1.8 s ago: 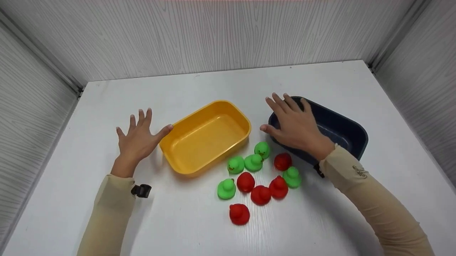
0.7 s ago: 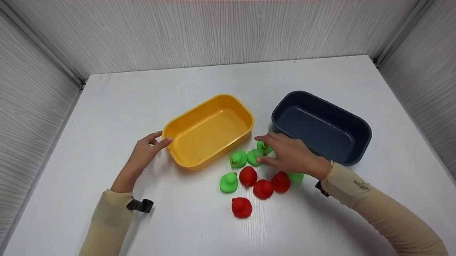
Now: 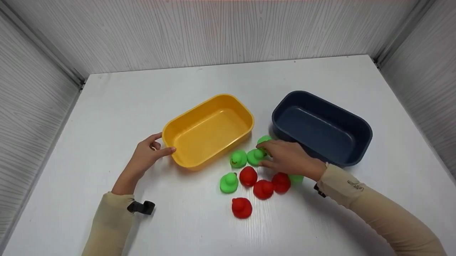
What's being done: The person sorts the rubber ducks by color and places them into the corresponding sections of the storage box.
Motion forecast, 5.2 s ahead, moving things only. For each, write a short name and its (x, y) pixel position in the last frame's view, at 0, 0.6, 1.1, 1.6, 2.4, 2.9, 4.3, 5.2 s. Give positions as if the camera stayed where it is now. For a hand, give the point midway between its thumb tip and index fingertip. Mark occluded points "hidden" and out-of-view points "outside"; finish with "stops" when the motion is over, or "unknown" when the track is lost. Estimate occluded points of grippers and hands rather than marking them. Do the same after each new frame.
green rubber duck: (256, 157) (256, 156) (250, 141) (225, 130) (208, 141) (201, 151) stops
right hand: (255, 152) (256, 150) (252, 136) (228, 124) (209, 133) (201, 144) (223, 159) (230, 175)

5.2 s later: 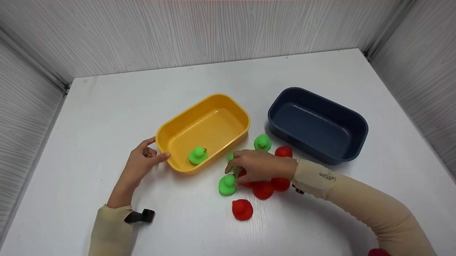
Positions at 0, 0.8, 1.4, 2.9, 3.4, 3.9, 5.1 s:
green rubber duck: (228, 185) (227, 185) (232, 167) (216, 119) (211, 130) (210, 138) (211, 140)
right hand: (229, 176) (228, 175) (234, 160) (219, 114) (213, 125) (211, 131) (214, 121)

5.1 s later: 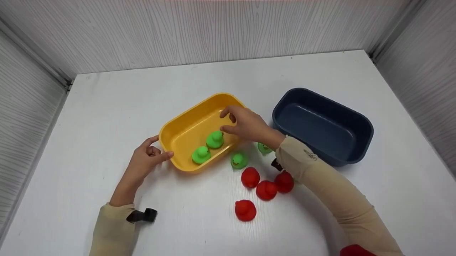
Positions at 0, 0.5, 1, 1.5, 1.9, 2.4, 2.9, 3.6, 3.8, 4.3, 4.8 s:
green rubber duck: (239, 161) (239, 161) (239, 161) (239, 161) (239, 160) (238, 160) (241, 156) (233, 146) (229, 142) (207, 126) (194, 125)
right hand: (218, 121) (224, 130) (234, 139) (235, 152) (233, 156) (233, 157) (236, 153) (232, 142) (227, 139) (205, 124) (192, 122)

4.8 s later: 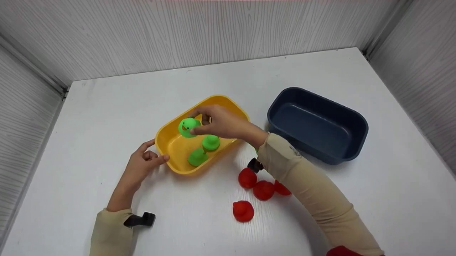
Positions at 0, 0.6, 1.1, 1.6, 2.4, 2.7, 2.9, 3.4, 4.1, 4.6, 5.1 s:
green rubber duck: (189, 127) (186, 128) (186, 136) (188, 142) stops
right hand: (187, 125) (182, 125) (182, 133) (184, 139) (185, 120) (196, 115) (204, 114) (232, 128) (279, 142) (296, 154) (295, 161)

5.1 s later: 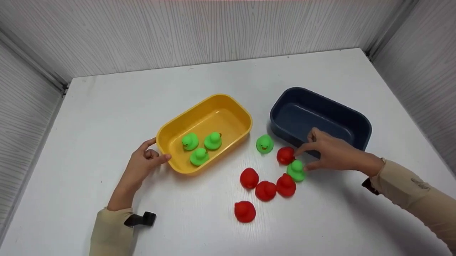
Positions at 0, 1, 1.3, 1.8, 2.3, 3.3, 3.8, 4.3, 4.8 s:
green rubber duck: (296, 171) (302, 161) (300, 154) (284, 146) (265, 130) (233, 124) (233, 128) stops
right hand: (298, 161) (301, 155) (301, 149) (286, 139) (266, 123) (233, 117) (232, 120) (231, 121) (235, 112)

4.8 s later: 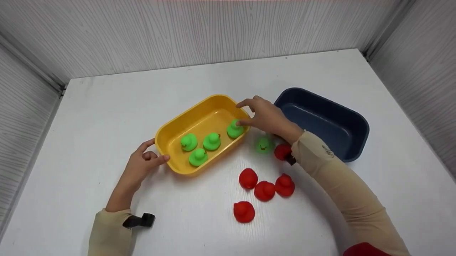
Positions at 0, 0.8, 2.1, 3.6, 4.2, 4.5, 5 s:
green rubber duck: (264, 145) (264, 145) (263, 145) (251, 131) (228, 119) (220, 113) (215, 112)
right hand: (234, 113) (250, 132) (261, 142) (252, 130) (229, 119) (222, 112) (216, 110)

